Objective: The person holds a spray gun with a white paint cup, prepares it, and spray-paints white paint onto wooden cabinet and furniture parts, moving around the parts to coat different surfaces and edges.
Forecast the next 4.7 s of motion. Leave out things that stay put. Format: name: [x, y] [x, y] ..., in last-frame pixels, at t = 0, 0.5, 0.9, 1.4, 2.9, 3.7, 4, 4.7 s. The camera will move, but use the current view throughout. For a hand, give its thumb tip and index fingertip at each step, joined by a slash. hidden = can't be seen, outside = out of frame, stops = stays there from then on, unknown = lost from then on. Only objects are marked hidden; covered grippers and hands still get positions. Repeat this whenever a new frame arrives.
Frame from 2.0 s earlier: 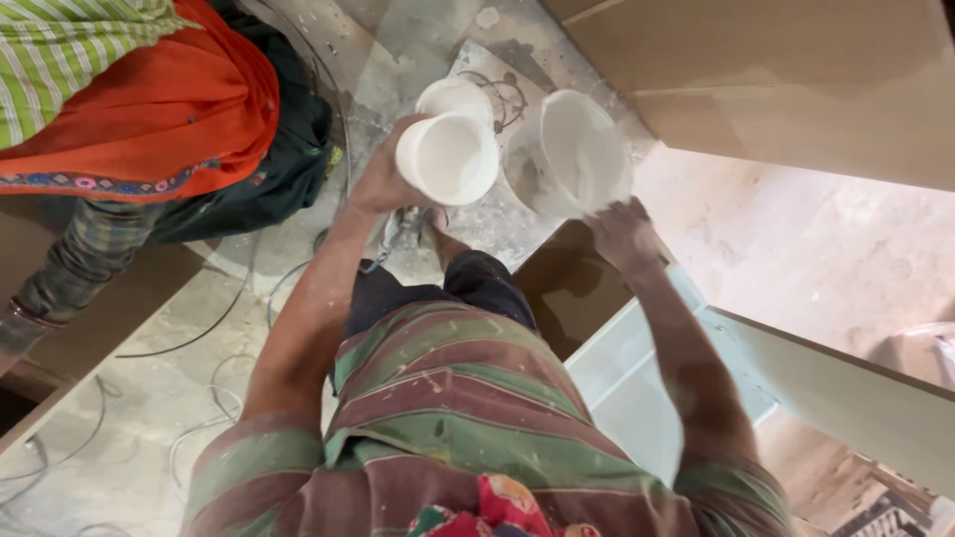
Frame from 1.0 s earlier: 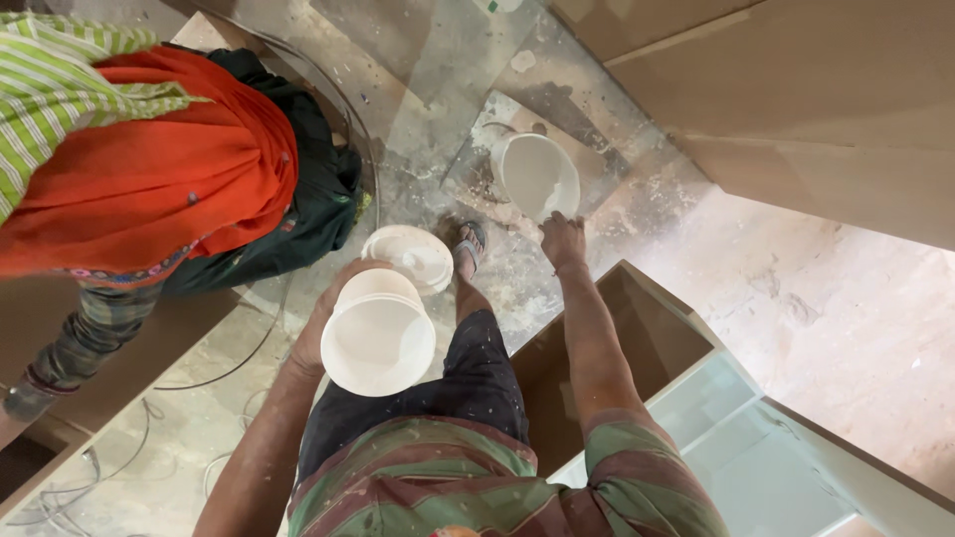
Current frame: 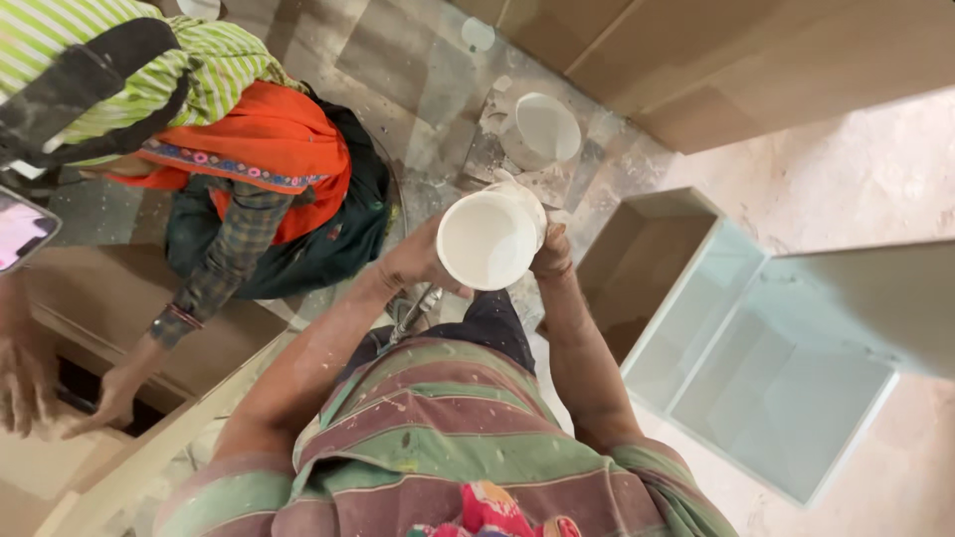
spray gun with white paint cup: [480, 246] [519, 337] [560, 459] outside outside outside outside outside
round white paint cup lid: [515, 201] [609, 378] outside outside outside outside outside outside
left hand: [473, 297]/[490, 201] [500, 383]/[533, 301] [550, 501]/[599, 437] outside outside outside outside outside
right hand: [556, 222]/[495, 168] [572, 417]/[610, 316] outside/[619, 519] outside outside outside outside outside

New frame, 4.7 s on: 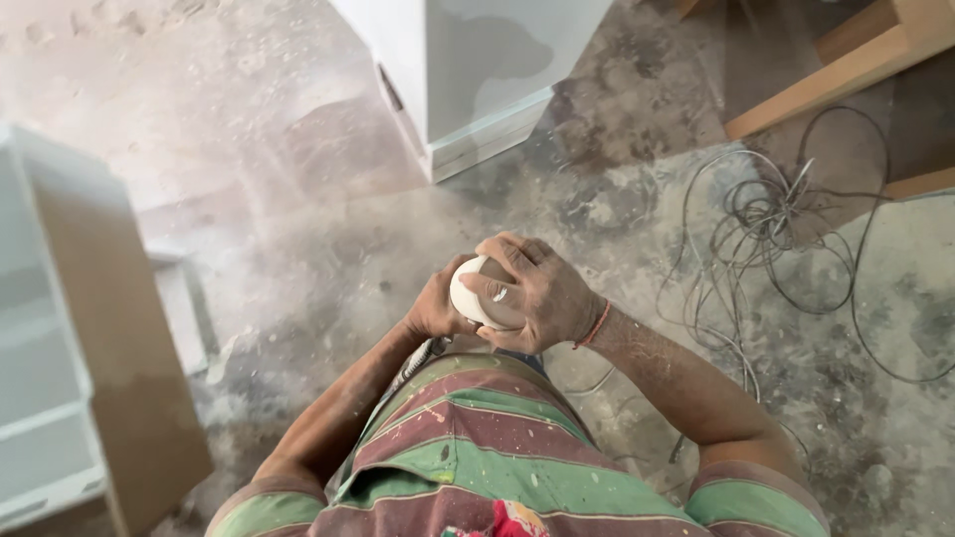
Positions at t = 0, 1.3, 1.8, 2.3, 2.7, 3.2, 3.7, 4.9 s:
spray gun with white paint cup: [466, 298] [740, 3] outside outside outside outside outside outside
round white paint cup lid: [500, 292] outside outside outside outside outside outside outside
thin dark air hose: [597, 385] [561, 51] [803, 3] outside outside outside outside outside
left hand: [486, 326]/[482, 259] [747, 40]/outside outside outside outside [704, 59]/[702, 72] outside outside
right hand: [491, 324]/[477, 271] outside outside outside outside outside outside outside

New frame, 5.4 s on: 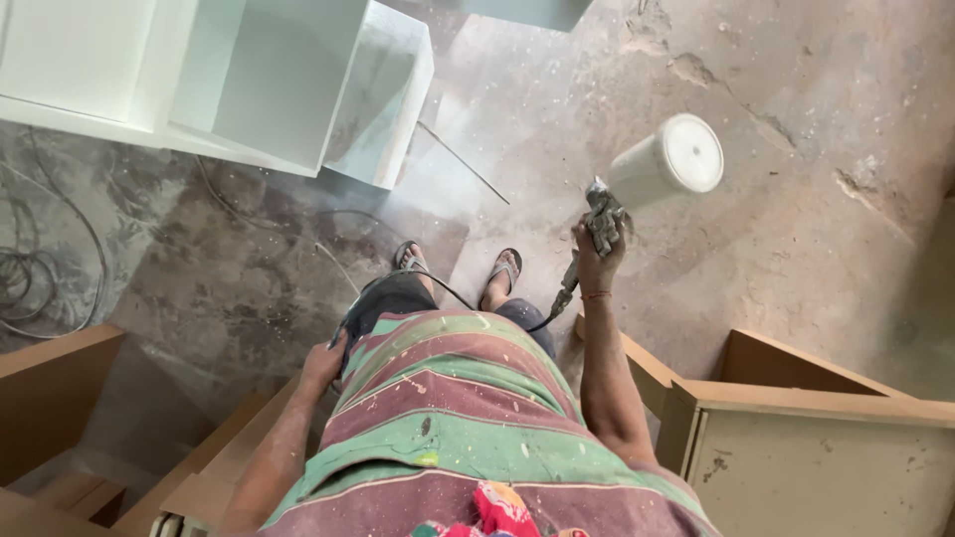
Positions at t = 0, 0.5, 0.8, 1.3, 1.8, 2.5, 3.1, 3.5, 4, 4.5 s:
spray gun with white paint cup: [627, 185] [780, 245] [744, 196] [710, 179] [747, 181] [813, 209] [677, 141] [797, 194] [730, 151] [737, 157]
round white paint cup lid: [692, 152] outside [905, 195] [822, 152] [896, 166] outside [742, 92] outside [854, 127] [867, 132]
thin dark air hose: [425, 274] [488, 256] [473, 254] [481, 268] [487, 253] [507, 242] [483, 256] [508, 243] [495, 246] [495, 248]
left hand: [351, 320]/[352, 353] [382, 308]/[382, 332] [382, 310]/[382, 333] [398, 314]/[392, 334] [399, 306]/[397, 327] [405, 294]/[400, 316] [401, 308]/[398, 328] [406, 291]/[400, 311] [398, 299]/[394, 320] [399, 296]/[395, 317]
right hand: [581, 229]/[598, 216] [676, 250]/[706, 235] [665, 231]/[683, 219] [650, 225]/[668, 214] [666, 216]/[682, 203] [701, 219]/[727, 206] [648, 200]/[669, 178] [699, 213]/[723, 199] [675, 197]/[695, 183] [674, 206]/[695, 191]

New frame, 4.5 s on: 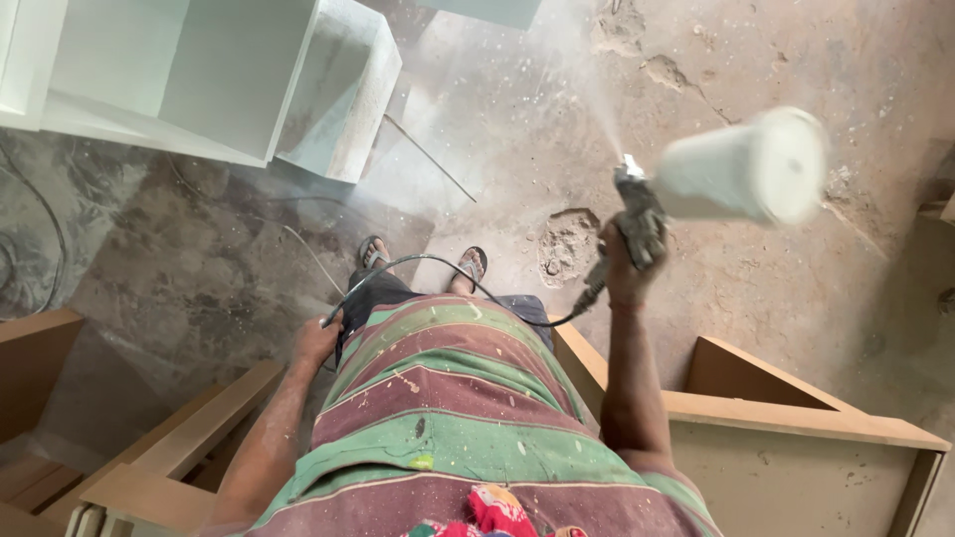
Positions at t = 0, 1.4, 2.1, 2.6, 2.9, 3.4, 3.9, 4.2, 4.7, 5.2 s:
spray gun with white paint cup: [671, 182] [671, 172] [569, 154] [523, 42] outside [307, 45] outside [300, 6] outside [298, 44]
round white paint cup lid: [789, 166] [796, 129] [673, 83] outside outside outside outside outside outside outside
thin dark air hose: [440, 260] [392, 269] [383, 279] [438, 235] [409, 222] [352, 234] [336, 207] [341, 224] [350, 208] [357, 229]
left hand: [347, 302]/[345, 322] [354, 305]/[347, 322] [335, 340]/[332, 355] [396, 319]/[396, 338] [397, 331]/[395, 345] [356, 329]/[366, 345] [360, 322]/[375, 338] [356, 327]/[376, 342] [369, 324]/[384, 338] [368, 325]/[378, 341]
right hand: [612, 226]/[632, 213] [605, 225]/[625, 191] [535, 214]/[537, 179] [521, 104]/[506, 76] [450, 67]/[440, 35] [333, 94]/[324, 80] [317, 27]/outside [325, 57]/[320, 34] [327, 32]/outside [322, 78]/[310, 59]

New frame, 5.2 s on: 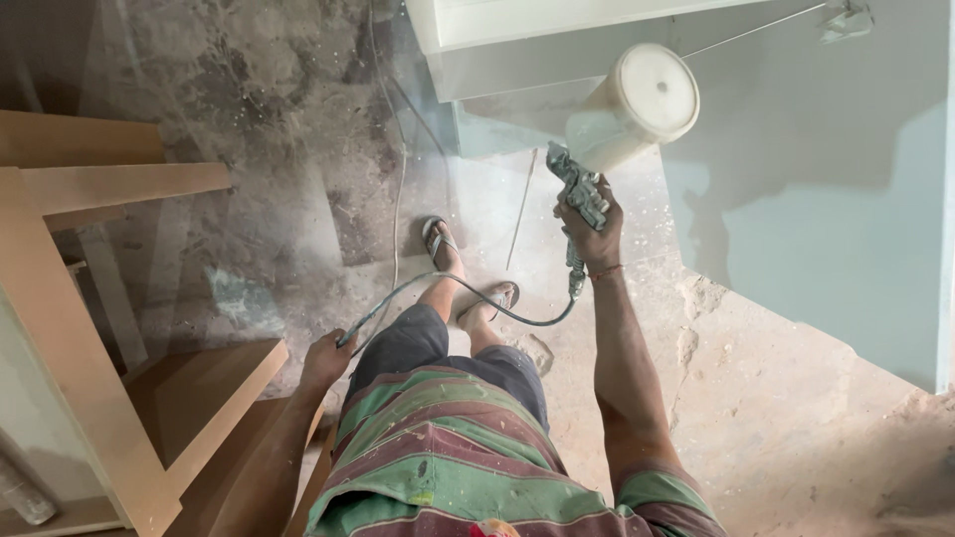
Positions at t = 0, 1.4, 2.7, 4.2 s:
spray gun with white paint cup: [597, 149] [685, 148] [601, 201] [638, 242]
round white paint cup lid: [658, 91] [770, 103] [660, 151] [702, 198]
thin dark air hose: [452, 277] [476, 270] [473, 295] [500, 338]
left hand: [363, 323]/[353, 335] [379, 321]/[370, 334] [382, 315]/[370, 320] [417, 384]/[408, 392]
right hand: [578, 188]/[588, 165] [622, 196]/[672, 163] [583, 238]/[589, 217] [609, 291]/[612, 273]

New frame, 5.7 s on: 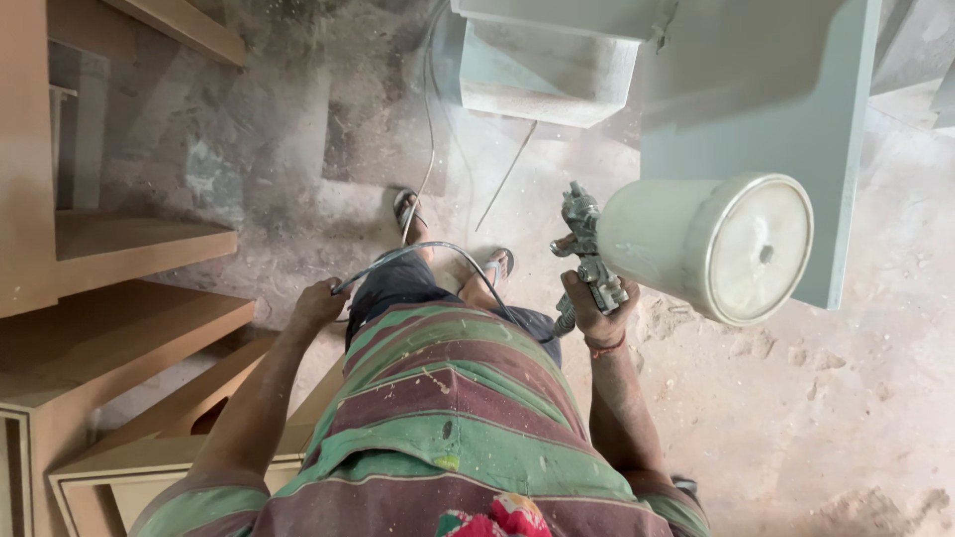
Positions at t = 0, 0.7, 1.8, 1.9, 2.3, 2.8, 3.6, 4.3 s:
spray gun with white paint cup: [624, 239] [652, 280] [641, 273] [637, 277] [640, 278] [607, 243] [594, 244] [483, 229]
round white paint cup lid: [761, 251] [759, 296] [745, 275] [740, 275] [727, 278] [679, 248] [660, 270] [532, 225]
thin dark air hose: [452, 246] [482, 258] [461, 255] [463, 256] [473, 267] [429, 255] [403, 226] [358, 246]
left hand: [360, 277]/[351, 288] [376, 283]/[361, 292] [374, 290]/[358, 302] [376, 287]/[358, 301] [373, 288]/[352, 298] [312, 270]/[297, 278] [266, 237]/[237, 248] [237, 238]/[219, 251]
right hand: [569, 276]/[576, 251] [597, 311]/[619, 283] [593, 307]/[611, 278] [592, 309]/[609, 280] [596, 305]/[611, 285] [555, 266]/[574, 257] [536, 239]/[550, 241] [460, 247]/[471, 237]

